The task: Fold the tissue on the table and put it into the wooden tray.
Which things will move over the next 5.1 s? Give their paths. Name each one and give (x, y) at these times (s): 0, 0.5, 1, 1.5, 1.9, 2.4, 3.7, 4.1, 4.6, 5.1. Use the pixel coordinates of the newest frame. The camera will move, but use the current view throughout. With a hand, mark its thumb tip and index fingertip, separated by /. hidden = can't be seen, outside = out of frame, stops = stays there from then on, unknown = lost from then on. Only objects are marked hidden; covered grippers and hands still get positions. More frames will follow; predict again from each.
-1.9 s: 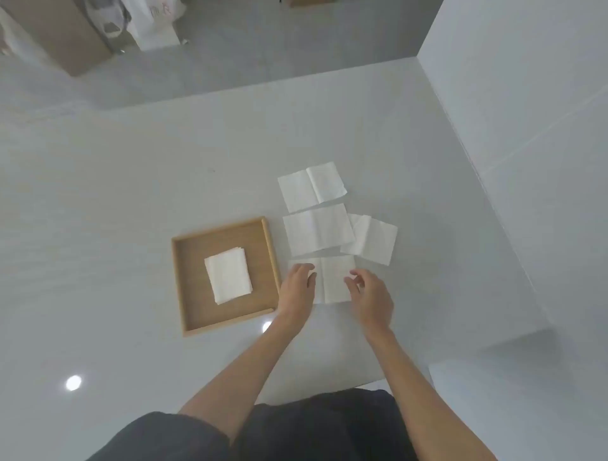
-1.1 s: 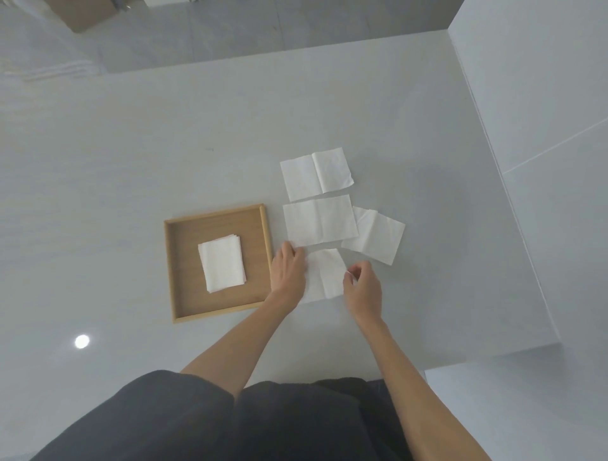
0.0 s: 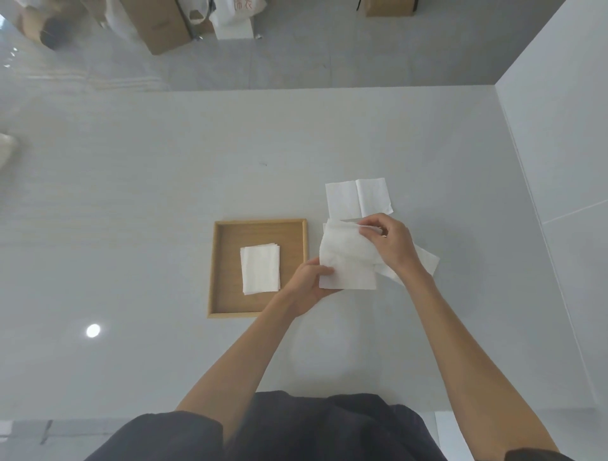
white paper tissue: (348, 256) (336, 263) (340, 265) (317, 260) (263, 253) (257, 265) stops
white paper tissue: (424, 262) (424, 262) (424, 262) (424, 262) (424, 262) (424, 262) (424, 262) (424, 262) (403, 262) (409, 268)
left hand: (333, 273)/(344, 259) (314, 251)/(342, 260) (325, 257)/(335, 260) (298, 256)/(313, 253) (256, 249)/(259, 253) (242, 265)/(242, 270) (237, 266)/(240, 264) (239, 264)/(240, 261) (341, 248)/(343, 256) (408, 255)/(402, 256)
right hand: (362, 230)/(359, 226) (352, 275)/(350, 272) (346, 288)/(347, 275) (339, 262)/(343, 254) (271, 233)/(279, 226) (269, 263)/(271, 264) (279, 267)/(282, 261) (271, 247)/(267, 263) (414, 259)/(411, 261) (425, 276)/(426, 282)

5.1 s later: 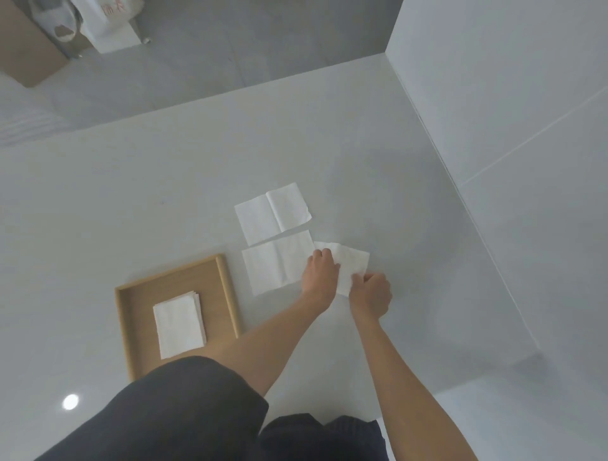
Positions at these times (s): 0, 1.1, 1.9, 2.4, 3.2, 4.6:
white paper tissue: (346, 267) (352, 254) (281, 270) (271, 275) (255, 289) (193, 324)
left hand: (333, 262)/(328, 264) (332, 263)/(331, 265) (256, 283)/(279, 270) (246, 273)/(275, 267) (239, 296)/(256, 287) (164, 335)/(165, 335)
right hand: (357, 276)/(361, 281) (370, 256)/(362, 252) (293, 270)/(285, 262) (294, 271)/(287, 267) (254, 281)/(262, 275) (194, 326)/(200, 311)

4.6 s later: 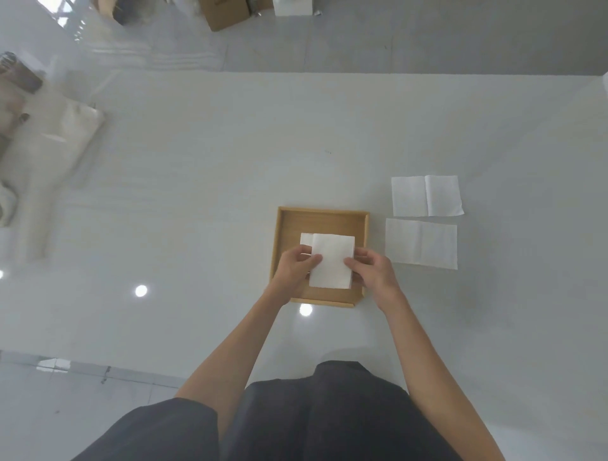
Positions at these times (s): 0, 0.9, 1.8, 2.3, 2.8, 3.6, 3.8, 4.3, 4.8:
white paper tissue: (333, 260) (316, 256) (317, 250) stops
white paper tissue: (421, 243) (421, 243) (421, 243) (425, 242) (422, 244) (402, 226) (394, 228) (371, 241) (326, 266)
left hand: (321, 256)/(318, 258) (301, 251)/(299, 250) (349, 230)/(351, 232) (389, 240)/(387, 230) (388, 240)/(388, 240) (411, 247)/(420, 234) (400, 250)/(408, 237) (367, 250)/(381, 255) (317, 254)/(323, 256)
right hand: (345, 260)/(349, 252) (333, 255)/(340, 246) (405, 240)/(403, 241) (456, 250)/(458, 249) (452, 249)/(454, 246) (419, 238)/(416, 230) (407, 243)/(405, 235) (372, 264)/(364, 248) (336, 261)/(338, 263)

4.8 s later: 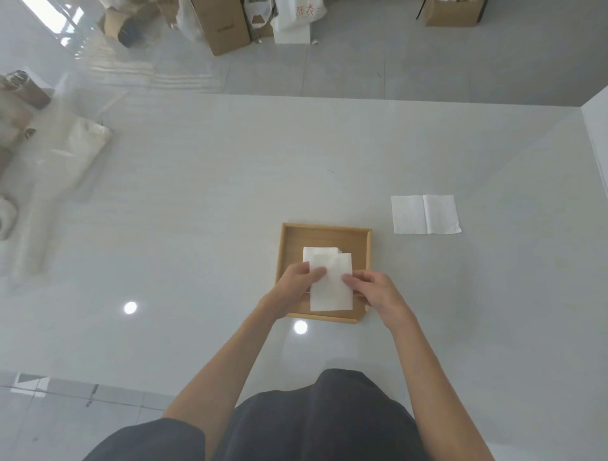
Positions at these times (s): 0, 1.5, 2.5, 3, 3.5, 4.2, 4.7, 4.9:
white paper tissue: (332, 281) (321, 269) (319, 265) (319, 265) (319, 265) (319, 265) hidden hidden
white paper tissue: (426, 214) (426, 214) (427, 215) (433, 212) (402, 238) (338, 271) (312, 279) (313, 273)
left hand: (324, 269)/(329, 271) (314, 279)/(309, 253) (400, 207)/(388, 202) (406, 205)/(405, 203) (387, 243)/(380, 242) (331, 272)/(333, 284) (303, 262)/(301, 256) (298, 265)/(295, 251)
right hand: (342, 276)/(344, 278) (323, 282)/(334, 257) (459, 217)/(458, 214) (461, 221)/(460, 218) (426, 244)/(434, 225) (335, 294)/(329, 277) (333, 271)/(344, 250) (333, 277)/(331, 272)

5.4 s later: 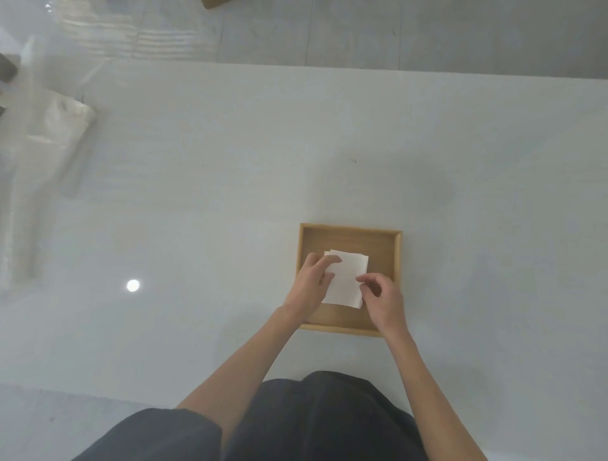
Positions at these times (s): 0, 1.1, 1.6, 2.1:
left hand: (328, 273)/(340, 261) (340, 287)/(337, 253) (339, 279)/(332, 250) (289, 280)/(282, 264)
right hand: (365, 285)/(357, 279) (347, 305)/(356, 269) (349, 284)/(366, 257) (418, 283)/(430, 272)

